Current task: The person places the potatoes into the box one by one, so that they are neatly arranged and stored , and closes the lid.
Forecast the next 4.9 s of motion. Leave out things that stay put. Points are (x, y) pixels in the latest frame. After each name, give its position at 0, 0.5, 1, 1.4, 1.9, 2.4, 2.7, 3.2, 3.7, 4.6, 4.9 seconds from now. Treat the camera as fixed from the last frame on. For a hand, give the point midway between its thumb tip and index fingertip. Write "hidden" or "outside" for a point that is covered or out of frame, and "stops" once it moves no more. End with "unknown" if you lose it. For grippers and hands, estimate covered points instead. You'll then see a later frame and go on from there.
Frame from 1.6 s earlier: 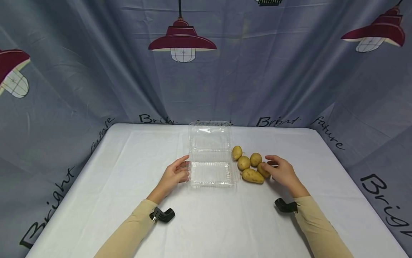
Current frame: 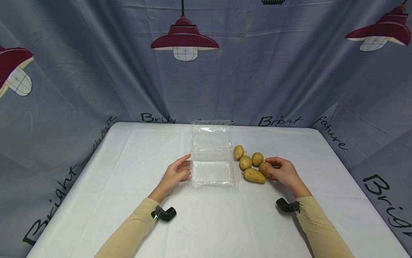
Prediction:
round yellow potato: (266, 169) (262, 161) (246, 151) (228, 151) (206, 155) (197, 161) (197, 163) (198, 166) stops
right hand: (268, 165) (265, 157) (249, 148) (230, 149) (207, 153) (198, 159) (198, 161) (199, 164) (199, 163) (222, 148) (242, 144)

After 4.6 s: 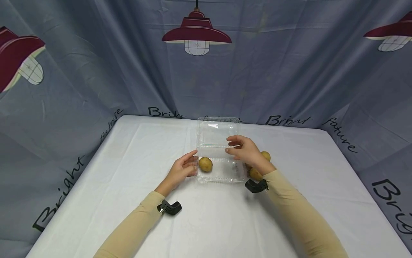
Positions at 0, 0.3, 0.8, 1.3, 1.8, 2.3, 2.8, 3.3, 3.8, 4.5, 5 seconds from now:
right hand: (230, 145) (250, 142) (268, 141) (273, 146) (272, 151) (271, 151) stops

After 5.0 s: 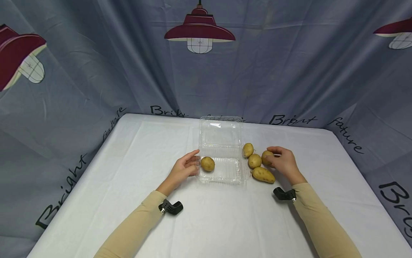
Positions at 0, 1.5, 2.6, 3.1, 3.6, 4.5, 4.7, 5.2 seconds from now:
round yellow potato: (268, 158) (249, 148) (225, 157) (223, 159) (220, 162) stops
right hand: (271, 153) (252, 145) (227, 155) (224, 157) (221, 160) (221, 160) (221, 160) (227, 154)

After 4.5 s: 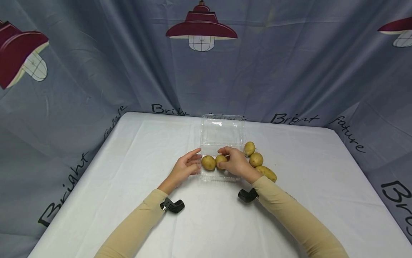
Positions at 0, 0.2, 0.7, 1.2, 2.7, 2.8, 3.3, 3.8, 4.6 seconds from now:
right hand: (222, 159) (222, 159) (229, 153) (250, 147) (279, 159) (279, 159) (275, 163) (270, 168) (262, 173)

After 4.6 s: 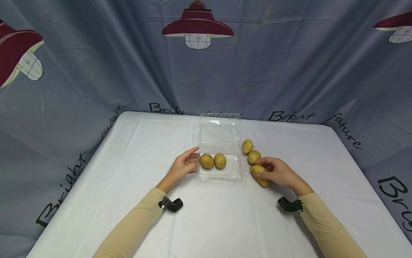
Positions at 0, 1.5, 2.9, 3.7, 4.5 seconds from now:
long yellow potato: (260, 176) (260, 168) (233, 153) (230, 156) (230, 157)
right hand: (260, 170) (261, 162) (234, 146) (230, 149) (230, 150)

